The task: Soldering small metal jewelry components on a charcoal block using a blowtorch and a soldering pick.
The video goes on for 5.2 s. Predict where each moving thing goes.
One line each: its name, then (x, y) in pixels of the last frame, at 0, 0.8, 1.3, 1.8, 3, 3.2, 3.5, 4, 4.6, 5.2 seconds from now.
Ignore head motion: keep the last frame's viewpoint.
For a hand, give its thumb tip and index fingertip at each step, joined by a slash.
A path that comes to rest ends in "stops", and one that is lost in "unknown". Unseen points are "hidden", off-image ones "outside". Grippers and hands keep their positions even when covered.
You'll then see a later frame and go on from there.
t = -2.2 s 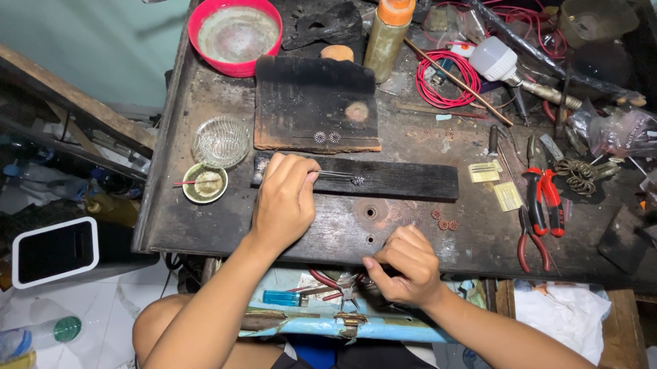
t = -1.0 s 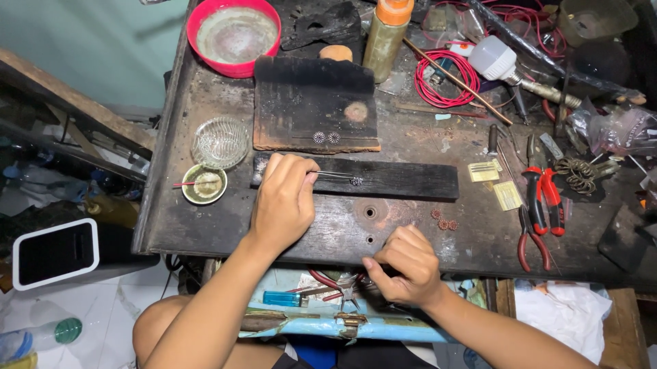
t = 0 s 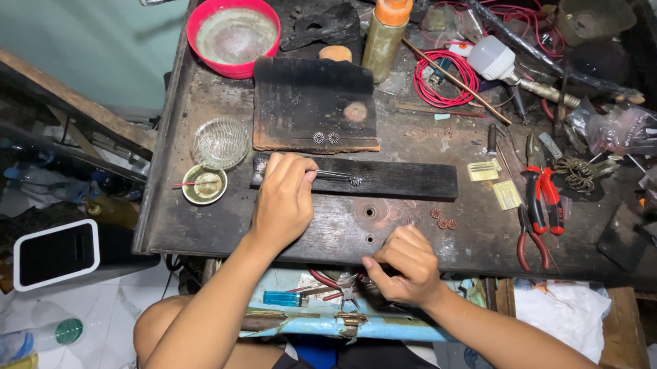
metal tweezers: (317, 172) (316, 172) (316, 171) (315, 170) (300, 245) (301, 245) (302, 244) (303, 243) (309, 187) (321, 188)
left hand: (307, 173)/(315, 174) (305, 173)/(314, 173) (307, 173)/(314, 172) (306, 172)/(313, 172) (311, 242)/(308, 241) (311, 243)/(308, 241) (311, 242)/(308, 240) (311, 241)/(309, 240) (331, 184)/(321, 184) (335, 187)/(327, 185)
right hand: (364, 256)/(378, 267) (363, 256)/(377, 266) (364, 255)/(377, 266) (365, 256)/(379, 266) (365, 255)/(377, 268) (363, 255)/(376, 267) (362, 254)/(375, 267) (365, 256)/(376, 268) (339, 262)/(345, 221) (313, 257)/(340, 203)

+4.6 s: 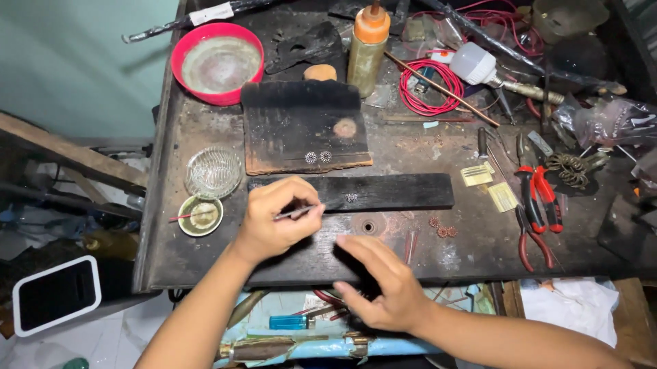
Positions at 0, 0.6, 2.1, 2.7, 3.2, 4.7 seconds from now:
metal tweezers: (301, 211) (314, 211) stops
right hand: (338, 284)/(340, 242) (312, 281)/(333, 224) stops

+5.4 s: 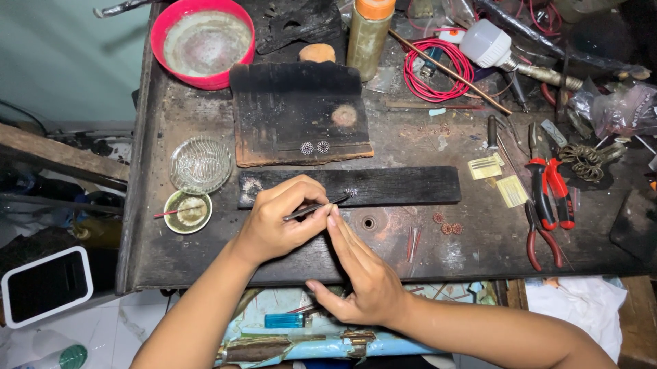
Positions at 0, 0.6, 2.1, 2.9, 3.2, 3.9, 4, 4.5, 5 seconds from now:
metal tweezers: (315, 208) (340, 242) (351, 271) (351, 271) (351, 271) (351, 271) (351, 271) (351, 271) (345, 272)
blowtorch with bent nozzle: hidden hidden (1, 355) (398, 308) (395, 317) (376, 319) (368, 316) (335, 302) (320, 305)
blue lighter: (286, 321) (286, 321) (286, 321) (290, 315) (316, 287) (347, 328) (321, 317) (267, 323) (267, 323)
left hand: (329, 207)/(321, 203) (341, 240)/(328, 251) (5, 362)/(19, 352) (292, 325)/(280, 322) (326, 286)/(317, 290) (353, 305)/(343, 338) (338, 329)/(322, 321) (329, 350)/(327, 329) (314, 338)/(314, 317)
right hand: (307, 280)/(332, 221) (337, 313)/(345, 292) outside/(320, 337) (386, 366)/(383, 315) outside/(398, 321) outside/(385, 325) outside/(373, 318) (328, 360)/(342, 306) (333, 298)/(329, 267)

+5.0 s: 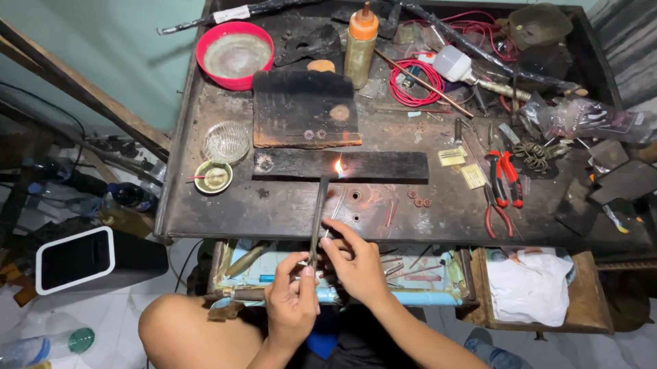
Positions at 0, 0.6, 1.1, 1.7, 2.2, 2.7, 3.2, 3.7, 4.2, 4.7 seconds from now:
metal tweezers: (334, 215) (395, 189) (396, 177) (383, 187) (378, 185) (375, 186) stops
right hand: (324, 242)/(323, 220) (388, 218)/(397, 193) (404, 186)/(401, 182) (388, 195)/(389, 189) (386, 194)/(387, 188) (383, 194)/(384, 189) stops

